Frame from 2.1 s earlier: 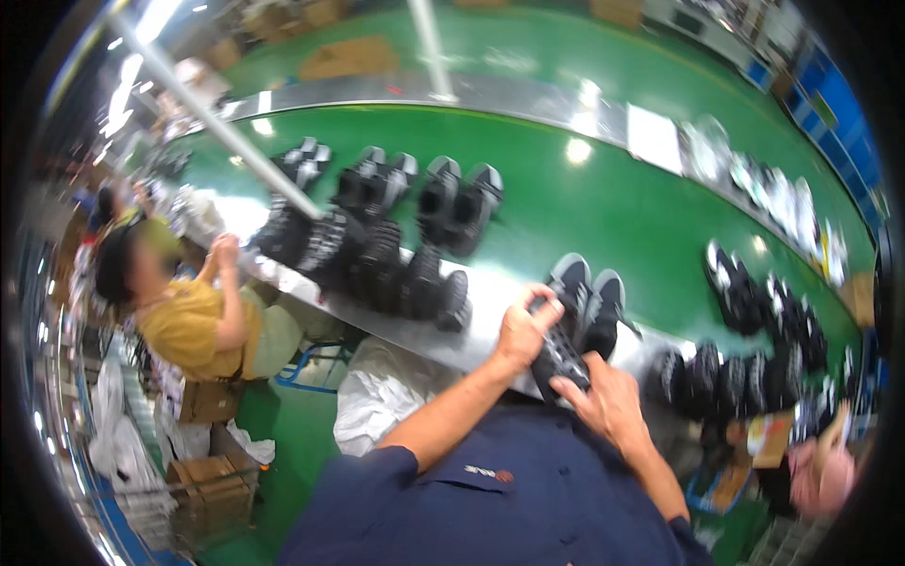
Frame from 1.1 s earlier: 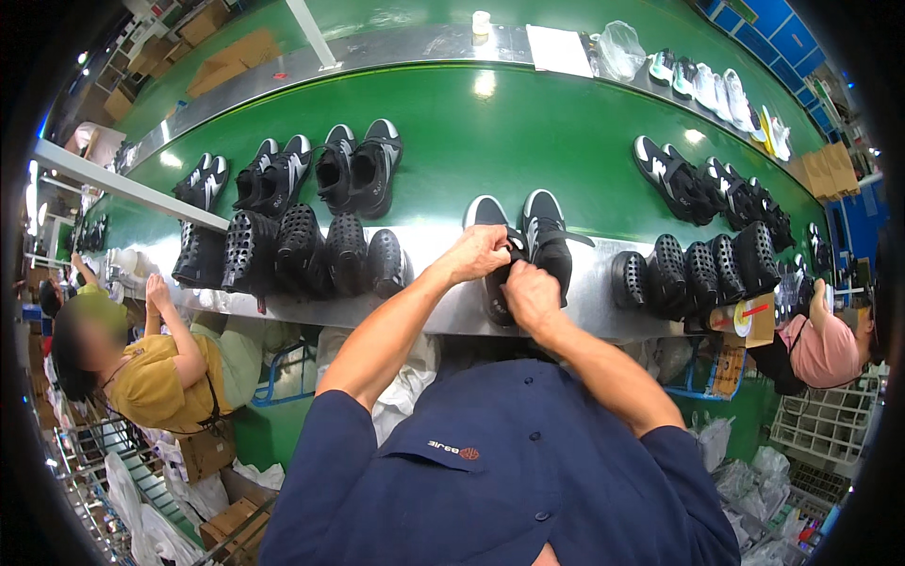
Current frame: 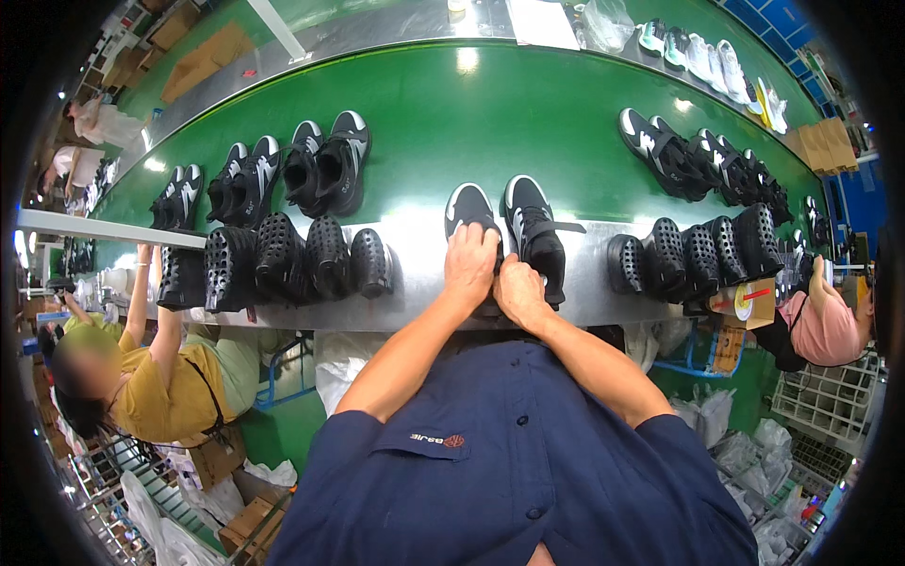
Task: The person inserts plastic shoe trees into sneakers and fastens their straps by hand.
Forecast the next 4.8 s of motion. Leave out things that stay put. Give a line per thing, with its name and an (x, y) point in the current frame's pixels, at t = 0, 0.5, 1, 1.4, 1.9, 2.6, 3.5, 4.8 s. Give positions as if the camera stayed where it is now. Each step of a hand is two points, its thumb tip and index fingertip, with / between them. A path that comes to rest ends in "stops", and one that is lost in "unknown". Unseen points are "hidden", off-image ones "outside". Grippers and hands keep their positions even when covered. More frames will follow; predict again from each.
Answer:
black and grey strap sneaker: (474, 243) (477, 252) (451, 315) (461, 318) (472, 317) (474, 315) (438, 257) (441, 256)
left hand: (490, 255)/(489, 246) (465, 293)/(440, 271) (407, 344)/(406, 297) (401, 325)/(426, 273) (409, 313)/(448, 265) (410, 309)/(445, 265) (441, 301)/(412, 282) (442, 281)/(443, 273)
right hand: (502, 276)/(512, 269) (487, 286)/(501, 278) (500, 313)/(487, 279) (496, 313)/(501, 303) (484, 300)/(487, 290) (460, 294)/(467, 281) (452, 292)/(452, 271) (457, 289)/(473, 281)

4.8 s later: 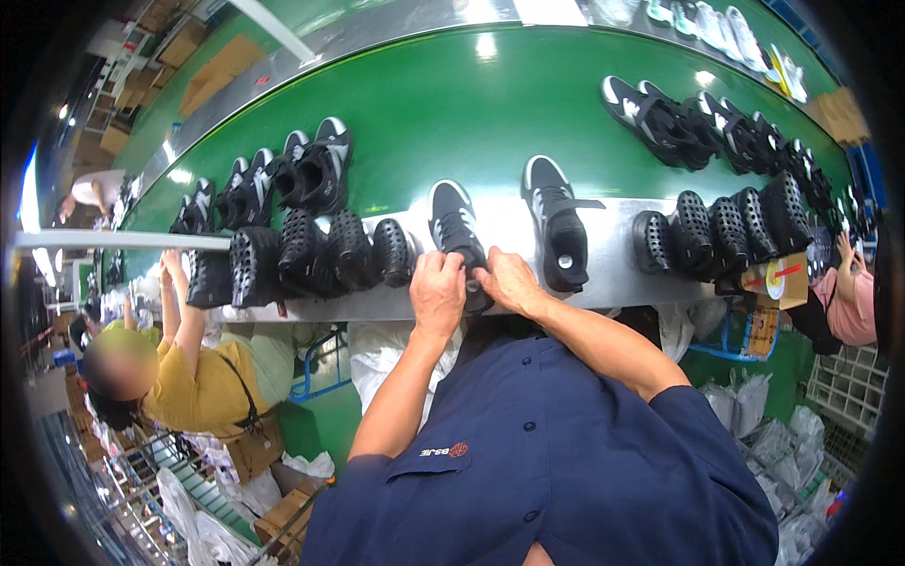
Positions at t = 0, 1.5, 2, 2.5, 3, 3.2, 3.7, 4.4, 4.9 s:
black and grey strap sneaker: (458, 243) (456, 241) (456, 241) (456, 241) (456, 241) (456, 241) (462, 239) (415, 179) (374, 156)
black and grey strap sneaker: (556, 224) (564, 230) (547, 228) (546, 229) (567, 223) (566, 222) (551, 231) (466, 177) (422, 150)
black and grey strap sneaker: (643, 120) (643, 120) (643, 120) (643, 120) (643, 120) (643, 120) (643, 120) (643, 120) (605, 115)
black and grey strap sneaker: (676, 122) (676, 122) (676, 122) (676, 122) (676, 122) (676, 122) (676, 122) (676, 122) (640, 109)
left hand: (461, 268)/(460, 259) (531, 247)/(530, 258) (522, 246)/(523, 255) (520, 247)/(521, 255) (544, 249)/(536, 241) (539, 251)/(539, 241) (493, 308)/(493, 283) (474, 225)/(456, 214) (433, 306)/(425, 291)
right hand: (478, 275)/(494, 266) (547, 214)/(556, 229) (548, 241)/(552, 250) (544, 251)/(549, 264) (558, 270)/(578, 255) (563, 267)/(576, 260) (559, 265)/(569, 261) (607, 184)/(621, 181) (627, 131)/(640, 127)

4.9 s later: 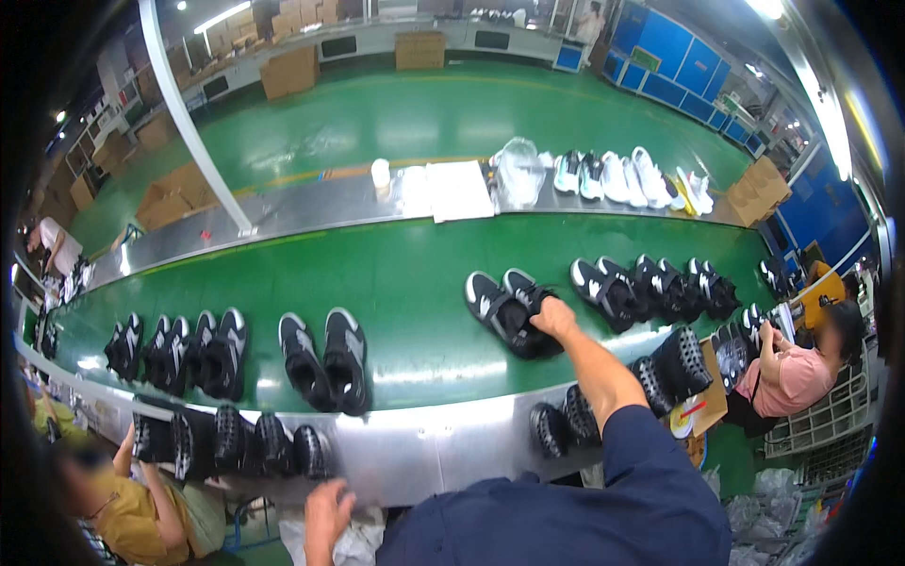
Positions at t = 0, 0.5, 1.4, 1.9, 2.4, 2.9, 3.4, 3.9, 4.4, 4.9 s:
black and grey strap sneaker: (502, 314) (456, 351) (397, 444) (397, 444) (397, 444) (397, 444) (397, 444) (397, 444) (398, 437) (396, 444)
black and grey strap sneaker: (534, 304) (494, 341) (440, 461) (461, 465) (452, 442) (449, 441) (455, 434) (462, 428) (456, 429) (450, 434)
black perforated plastic shoe tree: hidden hidden hidden hidden (652, 385) (585, 422) (486, 447) hidden hidden hidden
left hand: (352, 501)/(343, 488) (393, 474)/(383, 457) (439, 428)/(439, 419) (445, 419)/(438, 424) (438, 439)/(436, 432) (445, 437)/(443, 428) (472, 443)/(472, 435) (465, 444)/(440, 400) (410, 469)/(391, 445) (213, 484)/(195, 483)
right hand: (527, 318)/(540, 309) (496, 353)/(500, 345) (455, 434)/(463, 426) (462, 426)/(470, 419) (662, 398)/(681, 395) (594, 453)/(620, 450) (476, 464)/(493, 459) (491, 438)/(497, 427) (480, 439)/(490, 433) (475, 472)/(487, 470)

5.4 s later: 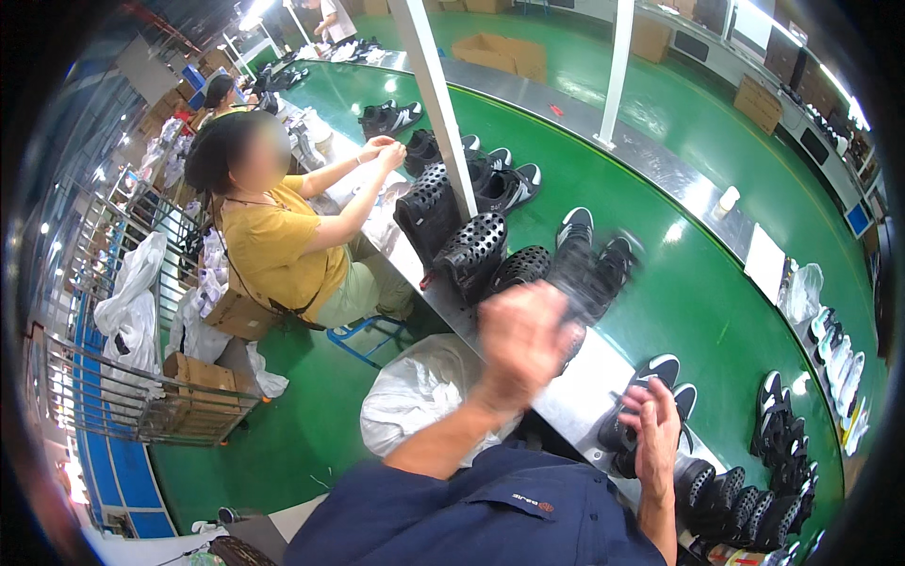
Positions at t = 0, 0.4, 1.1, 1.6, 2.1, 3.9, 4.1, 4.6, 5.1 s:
black and grey strap sneaker: (639, 396) (639, 396) (645, 388) (644, 388) (626, 380) (627, 417) (635, 423) (635, 431) (628, 436)
black perforated plastic shoe tree: (580, 290) (615, 428) (625, 456) (638, 425) hidden hidden hidden hidden hidden
left hand: (580, 337)/(559, 301) (640, 399)/(641, 376) (630, 412)/(633, 400) (639, 409)/(643, 401) (622, 394)/(634, 376) (583, 397)/(620, 362) (588, 392)/(638, 369) (590, 392)/(648, 379) (587, 395)/(642, 382)
right hand: (650, 397)/(645, 384) (625, 433)/(609, 424) (625, 470)/(646, 474) (635, 435)/(648, 440) (620, 410)/(635, 405) (648, 431)/(653, 424) (650, 434)/(654, 433) (643, 428)/(650, 425) (629, 421)/(635, 420)

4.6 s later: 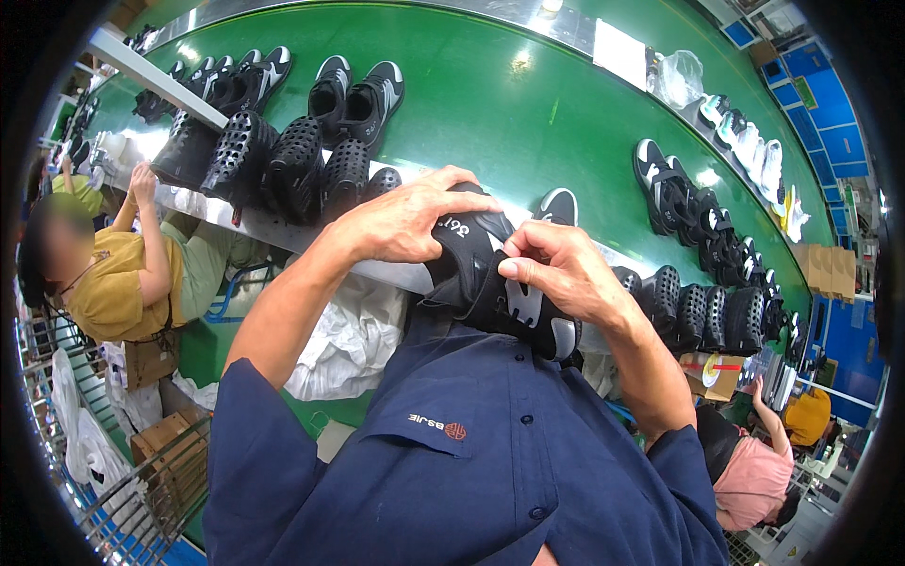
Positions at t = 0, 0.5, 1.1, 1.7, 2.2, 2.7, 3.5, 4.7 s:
black and grey strap sneaker: (498, 276) (492, 284) (457, 215) (455, 207) (461, 217) (461, 217) (461, 217) (469, 215)
black and grey strap sneaker: (556, 214) (556, 214) (556, 214) (556, 214) (570, 248) (567, 258) (553, 255) (553, 260)
left hand: (426, 249)/(493, 206) (424, 254)/(487, 213) (445, 259)/(418, 240) (437, 250)/(426, 225) (534, 277)/(509, 273) (514, 255)/(505, 266) (513, 255)/(507, 270) (488, 292)/(501, 269)
right hand: (505, 269)/(514, 261) (485, 266)/(494, 262) (484, 251)/(500, 228) (462, 248)/(474, 244) (512, 275)/(516, 285) (564, 251)/(557, 262) (529, 275)/(525, 285) (546, 284)/(554, 288)

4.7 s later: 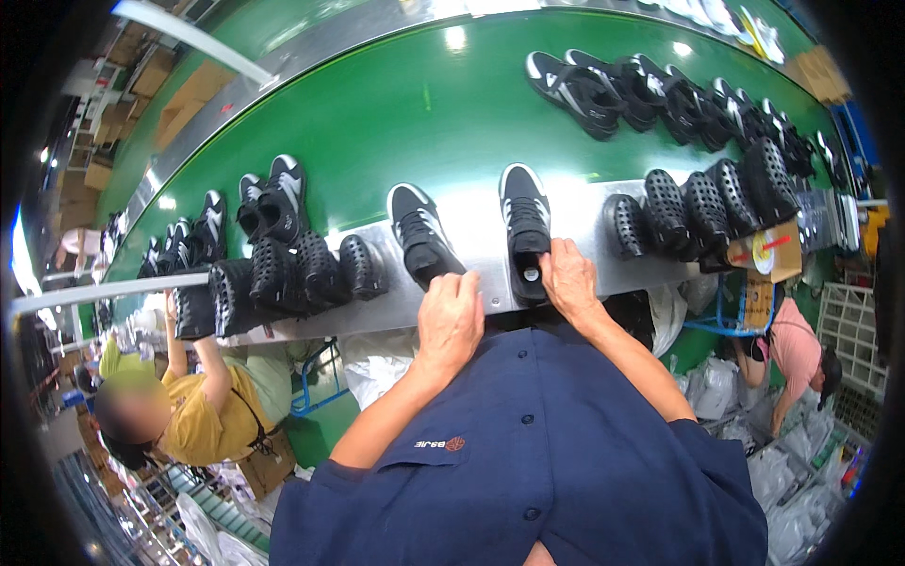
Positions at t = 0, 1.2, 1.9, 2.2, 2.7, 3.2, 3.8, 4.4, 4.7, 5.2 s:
black and grey strap sneaker: (423, 241) (353, 161) (347, 172) (341, 170) (321, 170) stops
black and grey strap sneaker: (526, 233) (407, 158) (399, 162) (392, 159) (358, 156) stops
black and grey strap sneaker: (570, 95) (570, 95) (536, 98) (508, 122) (486, 201) (453, 228) stops
black and grey strap sneaker: (609, 91) (593, 81) (576, 97) (556, 116) (535, 184) (508, 222) (513, 246) (534, 252) (520, 236) (522, 238)
left hand: (479, 298)/(476, 273) (397, 216)/(384, 180) (422, 257)/(407, 225) (404, 205)/(387, 192) (434, 203)/(412, 187) (497, 262)/(483, 239) (492, 208)/(486, 202) (505, 206)/(495, 205) (502, 236)/(499, 226) (501, 240)/(497, 229)
right hand: (540, 255)/(550, 254) (616, 112)/(625, 111) (573, 109)/(583, 102) (562, 142)/(578, 138) (541, 229)/(553, 228) (534, 251)/(545, 231) (528, 217)/(541, 211) (535, 226)/(542, 213) (574, 237)/(586, 227) (731, 221)/(751, 230)

